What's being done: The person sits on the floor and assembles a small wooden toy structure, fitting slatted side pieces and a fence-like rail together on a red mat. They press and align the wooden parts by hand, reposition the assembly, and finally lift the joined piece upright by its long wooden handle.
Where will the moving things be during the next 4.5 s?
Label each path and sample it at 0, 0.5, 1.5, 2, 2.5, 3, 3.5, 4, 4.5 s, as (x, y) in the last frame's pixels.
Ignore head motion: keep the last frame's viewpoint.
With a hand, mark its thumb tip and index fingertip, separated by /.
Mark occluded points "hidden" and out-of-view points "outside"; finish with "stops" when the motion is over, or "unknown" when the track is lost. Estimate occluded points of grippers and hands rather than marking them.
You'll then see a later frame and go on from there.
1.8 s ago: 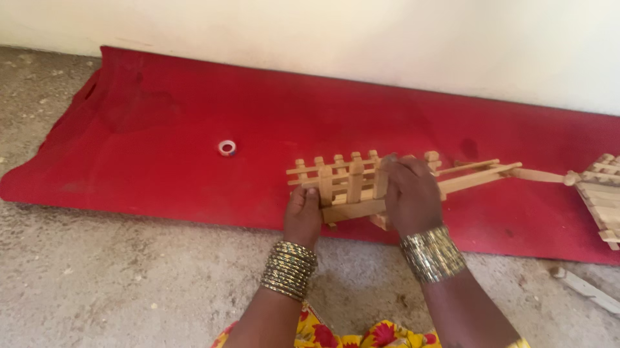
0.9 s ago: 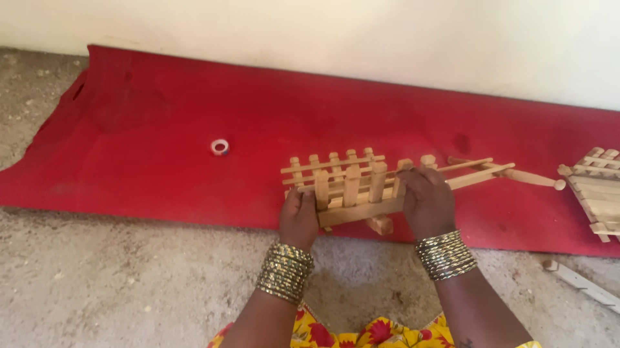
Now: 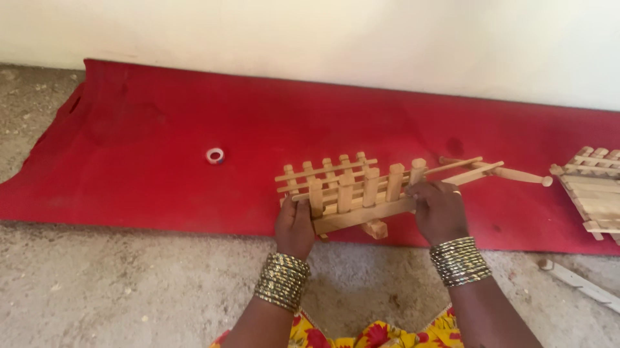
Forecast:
left hand: (302, 199)/(311, 192) (317, 206)/(317, 205) (325, 204)/(324, 209) (322, 202)/(324, 207) (328, 197)/(328, 201) (329, 201)/(330, 206) (325, 198)/(328, 203) stops
right hand: (419, 195)/(409, 191) (392, 227)/(381, 217) (393, 224)/(383, 214) (388, 221)/(383, 216) (372, 224)/(366, 213) (375, 228)/(367, 215) (365, 238)/(355, 225) (355, 235)/(345, 223) (412, 200)/(401, 202)

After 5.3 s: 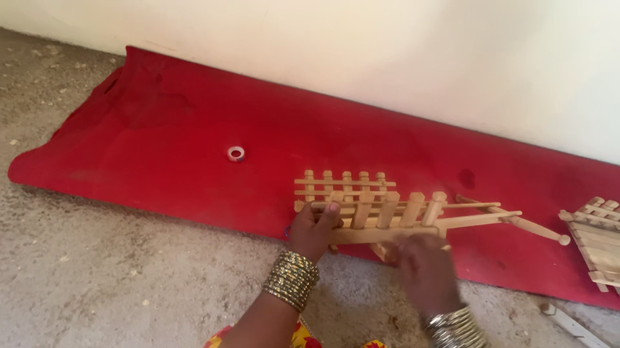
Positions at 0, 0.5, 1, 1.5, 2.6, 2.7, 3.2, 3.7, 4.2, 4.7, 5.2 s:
wooden toy cart with slatted rails: (373, 214) (382, 206) (378, 204) (379, 207) (367, 208) (365, 209) (362, 223) (369, 222) (380, 219) (384, 219) (389, 218)
left hand: (335, 205)/(333, 212) (343, 209)/(333, 198) (335, 207)/(328, 193) (332, 211)/(325, 196) (324, 221)/(317, 208) (324, 224)/(314, 208) (314, 222)/(317, 228) (333, 241)/(334, 236) (336, 234)/(341, 223) (338, 233)/(343, 223) (346, 224)/(351, 222)
right hand: (405, 250)/(399, 239) (406, 253)/(404, 234) (412, 247)/(407, 231) (398, 256)/(391, 239) (423, 225)/(418, 221) (399, 231)/(396, 227) (399, 256)/(391, 250) (414, 255)/(405, 253) (377, 272)/(367, 261) (374, 272)/(367, 261) (402, 249)/(396, 247)

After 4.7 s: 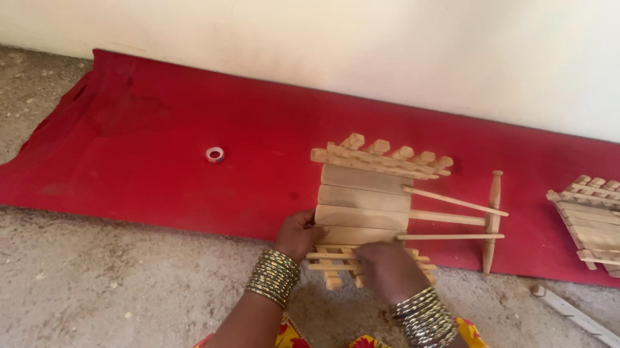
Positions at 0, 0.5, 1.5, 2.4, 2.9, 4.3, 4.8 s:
small sandpaper scrap: hidden hidden (335, 217) (378, 204) hidden hidden hidden
left hand: (327, 228)/(332, 218) (334, 219)/(340, 217) (322, 208)/(336, 224) (329, 209)/(338, 229) (330, 214)/(335, 226) (331, 223)/(338, 224) (324, 227)/(331, 229)
right hand: (365, 266)/(357, 255) (392, 240)/(386, 239) (342, 223)/(337, 218) (378, 208)/(381, 200) (353, 212)/(344, 206) (416, 211)/(413, 209) (363, 215)/(361, 214)

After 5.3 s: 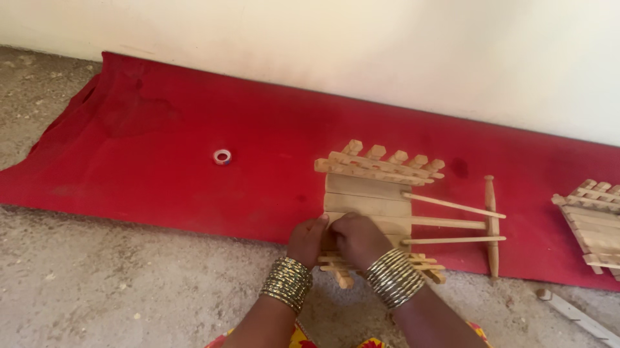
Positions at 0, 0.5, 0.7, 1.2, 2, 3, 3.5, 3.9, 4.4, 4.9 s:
wooden toy cart with slatted rails: (374, 216) (370, 214) (364, 213) (354, 235) (345, 239) (349, 238) stops
left hand: (325, 216)/(329, 234) (328, 221)/(334, 232) (330, 222)/(338, 224) (328, 251)/(322, 255) (322, 267)/(292, 227) (316, 215)/(302, 179) (307, 203)/(286, 178) (308, 202)/(293, 180) stops
right hand: (343, 234)/(336, 232) (347, 237)/(344, 232) (355, 234)/(351, 229) (330, 261)/(328, 255) (350, 230)/(351, 233) (373, 192)/(369, 189) (373, 192)/(375, 191) (341, 196)/(341, 196) (320, 196)/(318, 194) (330, 193)/(331, 195)

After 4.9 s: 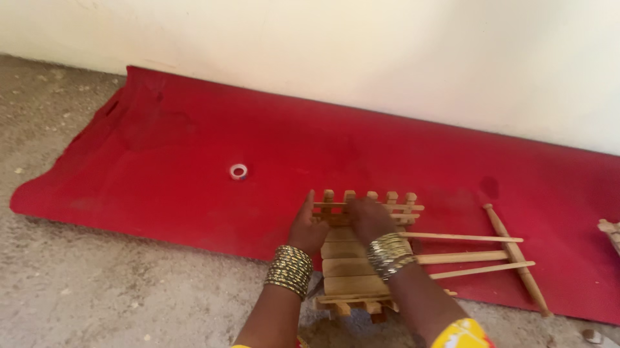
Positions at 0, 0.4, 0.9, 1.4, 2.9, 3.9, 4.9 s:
right hand: (348, 209)/(348, 211) (386, 205)/(385, 213) (370, 201)/(370, 201) (389, 207)/(387, 201) (394, 201)/(384, 192) (358, 204)/(348, 193) (339, 210)/(335, 206)

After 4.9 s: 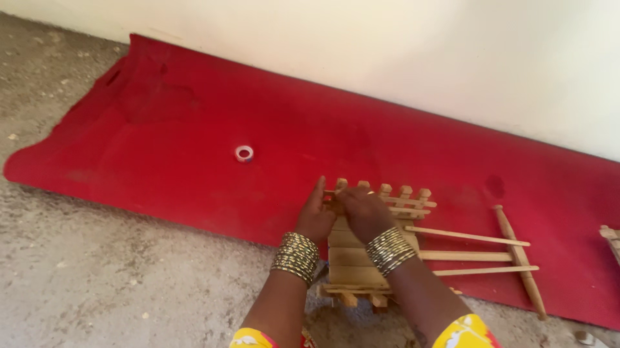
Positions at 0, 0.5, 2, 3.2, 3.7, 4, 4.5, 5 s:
small sandpaper scrap: hidden hidden (340, 225) (355, 237) (339, 243) stops
right hand: (342, 200)/(338, 195) (386, 204)/(385, 203) (352, 242)/(339, 230) (368, 254)/(357, 245) (406, 247)/(410, 251) (421, 241)/(427, 245) (417, 240)/(421, 242) (387, 239)/(383, 232)

